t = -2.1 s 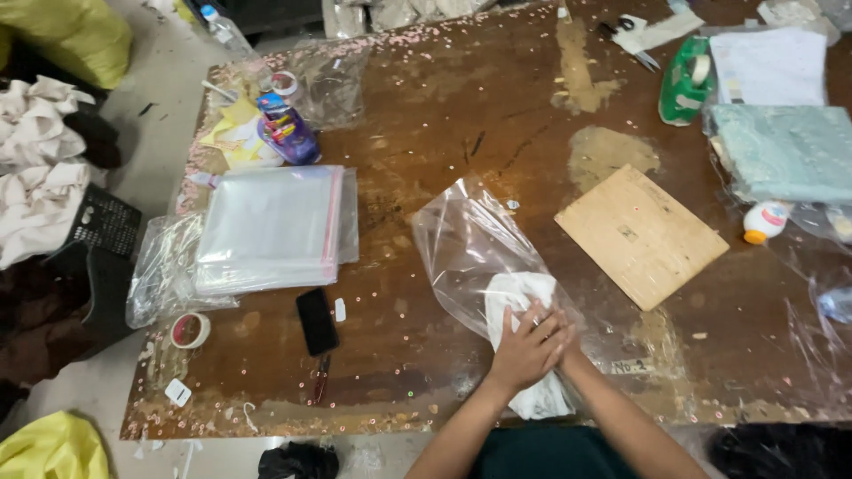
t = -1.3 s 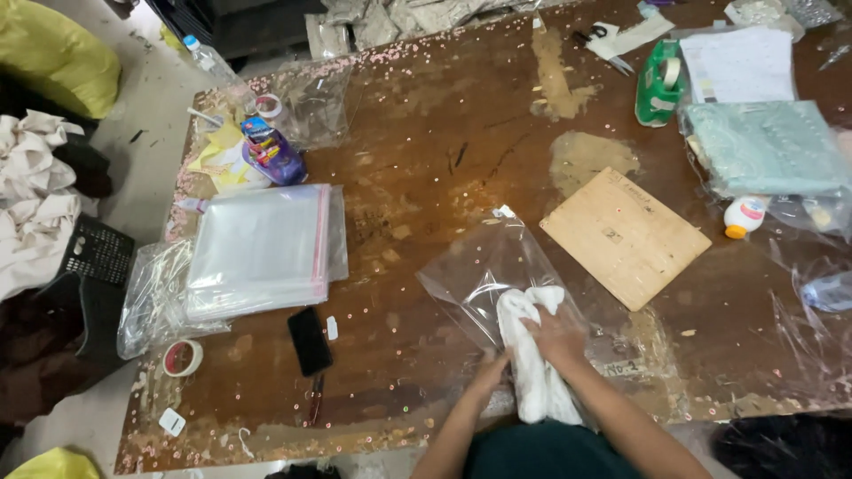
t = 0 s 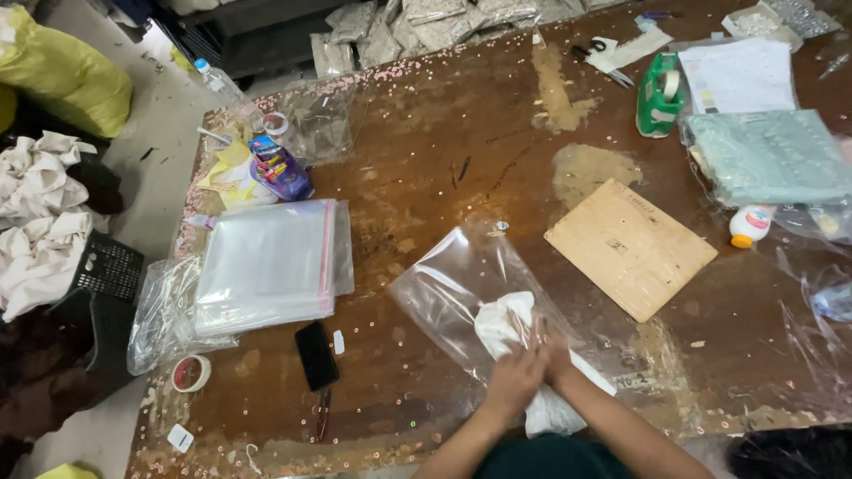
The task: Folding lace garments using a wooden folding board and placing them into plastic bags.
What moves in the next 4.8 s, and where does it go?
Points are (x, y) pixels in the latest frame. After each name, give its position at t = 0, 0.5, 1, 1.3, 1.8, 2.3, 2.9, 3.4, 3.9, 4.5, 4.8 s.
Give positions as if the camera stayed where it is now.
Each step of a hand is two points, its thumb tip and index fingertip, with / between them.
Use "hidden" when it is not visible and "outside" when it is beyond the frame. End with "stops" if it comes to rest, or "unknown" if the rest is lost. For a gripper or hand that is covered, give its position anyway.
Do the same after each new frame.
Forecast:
folded white garment: (535, 359) (507, 346) (533, 353) (530, 347) (511, 355) (512, 345) (519, 345) (516, 346) (474, 304) (471, 291) (498, 288)
clear plastic bag: (479, 299) (466, 286) (500, 295) (512, 320) (489, 328) (494, 325) (500, 320) (496, 320) (482, 310) (478, 300) (507, 299)
left hand: (523, 355)/(543, 333) (510, 365)/(527, 350) (450, 334)/(433, 321) (504, 351)/(522, 358) (468, 348)/(456, 351) (499, 338)/(478, 315) (528, 356)/(513, 327) (538, 397)/(544, 369) (540, 384)/(540, 355) (501, 314)/(468, 300) (533, 340)/(507, 314)
right hand: (509, 344)/(505, 319) (509, 308)/(496, 299) (525, 322)/(528, 307) (510, 304)/(520, 288) (490, 340)/(498, 306) (506, 333)/(528, 299) (522, 417)/(516, 385) (535, 410)/(543, 367) (487, 350)/(489, 310) (516, 323)/(518, 314) (533, 344)/(509, 345)

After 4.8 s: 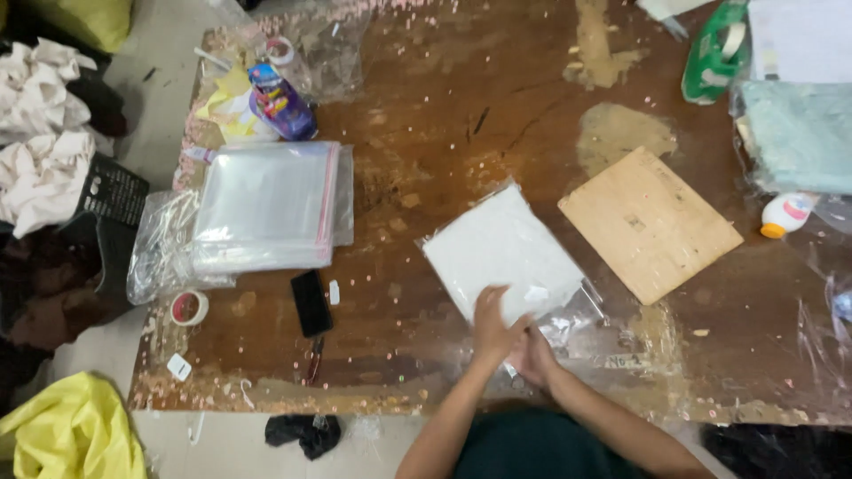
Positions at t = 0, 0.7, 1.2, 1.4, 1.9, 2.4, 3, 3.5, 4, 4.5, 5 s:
left hand: (531, 318)/(508, 289) (468, 343)/(452, 322) (459, 356)/(463, 339) (456, 339)/(472, 348) (459, 344)/(472, 351) (461, 350)/(474, 354) (478, 349)/(485, 356) (478, 348)/(488, 353) (442, 339)/(444, 331) (447, 366)/(478, 345) (447, 371)/(471, 353)
right hand: (531, 319)/(507, 316) (537, 338)/(547, 318) (467, 366)/(465, 363) (469, 370)/(471, 368) (473, 370)/(470, 368) (472, 369)/(463, 360) (485, 363)/(492, 366) (545, 363)/(544, 365) (759, 330)/(777, 319) (599, 337)/(574, 309) (579, 356)/(563, 350)

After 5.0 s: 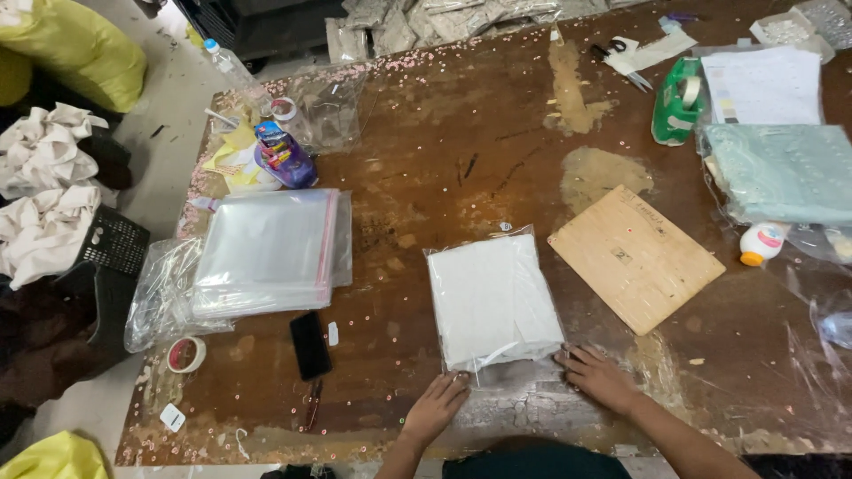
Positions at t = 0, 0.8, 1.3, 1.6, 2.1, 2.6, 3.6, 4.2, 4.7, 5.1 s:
folded white garment: (494, 302) (496, 314) (496, 327) (491, 329) (480, 188) hidden hidden hidden hidden hidden
clear plastic bag: (497, 313) (496, 314) (496, 327) (491, 328) (479, 187) hidden hidden hidden hidden hidden
left hand: (446, 407)/(469, 387) (456, 367)/(446, 368) (550, 360)/(551, 361) (490, 373)/(491, 370) (440, 353)/(445, 351) (470, 345)/(472, 344) (579, 473)/(594, 446) outside outside outside
right hand: (577, 386)/(561, 380) (557, 362)/(559, 352) (502, 408)/(496, 400) (486, 434)/(487, 425) (463, 255)/(474, 247) (491, 317)/(493, 297) (573, 467)/(582, 443) outside outside outside

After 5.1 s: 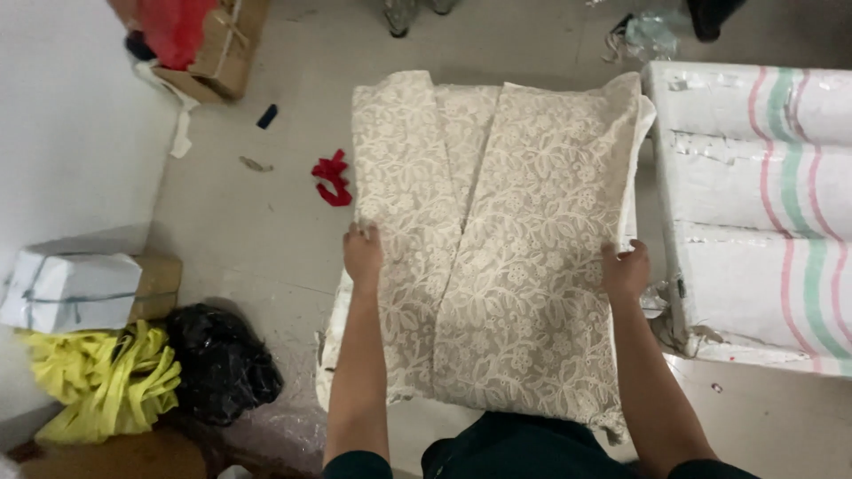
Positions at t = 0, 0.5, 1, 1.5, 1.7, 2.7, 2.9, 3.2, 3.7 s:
beige lace garment: (490, 246) (479, 244) (356, 344) outside outside outside outside outside outside
left hand: (369, 224)/(363, 229) (362, 199)/(364, 203) (195, 465)/(200, 449) outside outside unknown
right hand: (607, 248)/(627, 244) (579, 221)/(581, 222) (415, 382)/(439, 376) outside outside unknown

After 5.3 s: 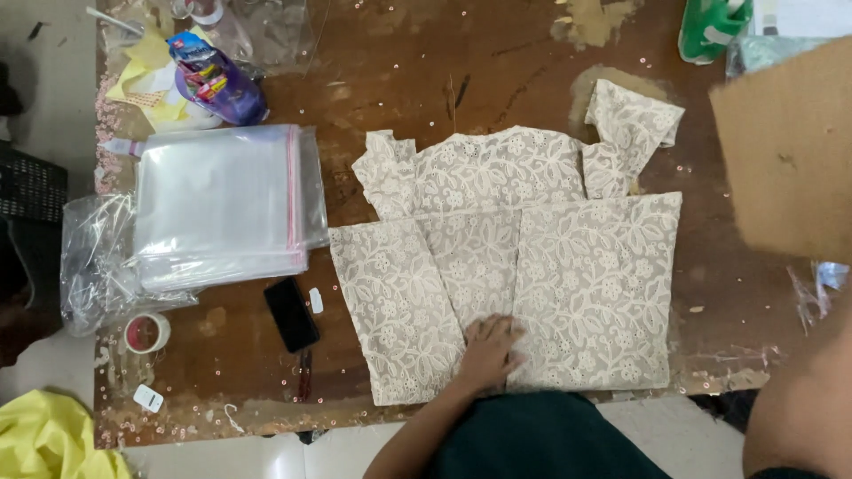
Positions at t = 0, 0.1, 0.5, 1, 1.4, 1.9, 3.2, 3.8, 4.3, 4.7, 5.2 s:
beige lace garment: (509, 266) (509, 266) (509, 266) (509, 266) (498, 296) (514, 322) (540, 290) (556, 292) stops
wooden folding board: hidden (759, 147) (503, 213) (491, 198) (502, 180) stops
left hand: (521, 350)/(524, 328) (513, 329)/(514, 310) (452, 256)/(442, 244) (435, 259)/(429, 245) (368, 376)/(359, 367) (442, 372)/(449, 355) (490, 378)/(476, 333) (482, 430)/(464, 384) (477, 407)/(481, 393) (488, 408)/(499, 388) (493, 412)/(498, 383)

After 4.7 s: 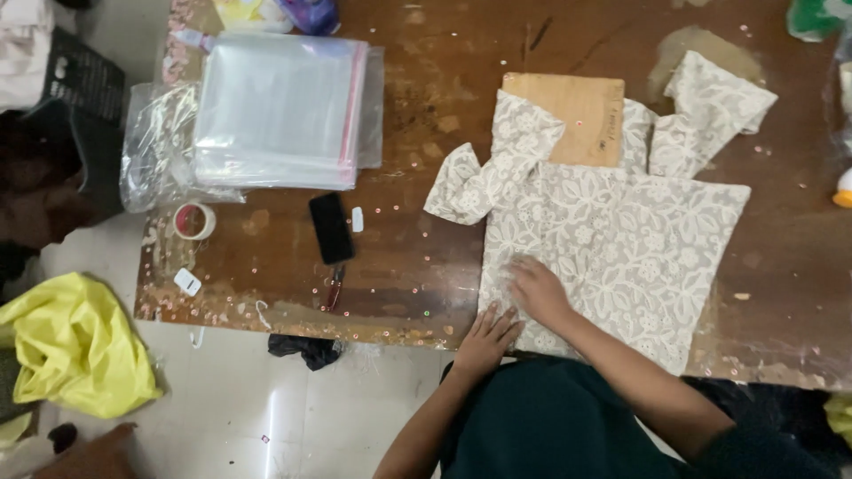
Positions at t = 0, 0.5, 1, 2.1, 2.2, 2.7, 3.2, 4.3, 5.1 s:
beige lace garment: (599, 239) (597, 237) (606, 239) (605, 247) (605, 247) (593, 234) (589, 223) (537, 226) (533, 232)
left hand: (508, 345)/(524, 326) (511, 352)/(522, 324) (515, 354)/(537, 321) (536, 335)/(538, 311) (541, 341)/(545, 315) (535, 334)/(541, 316) (638, 317)/(637, 295) (532, 308)/(531, 300) (419, 231)/(393, 233)
right hand: (508, 285)/(508, 273) (461, 213)/(456, 196) (726, 264)/(721, 261) (596, 322)/(597, 300) (661, 295)/(687, 283) (549, 271)/(568, 229) (719, 177)/(713, 186) (538, 236)/(553, 208) (534, 238)/(545, 225)

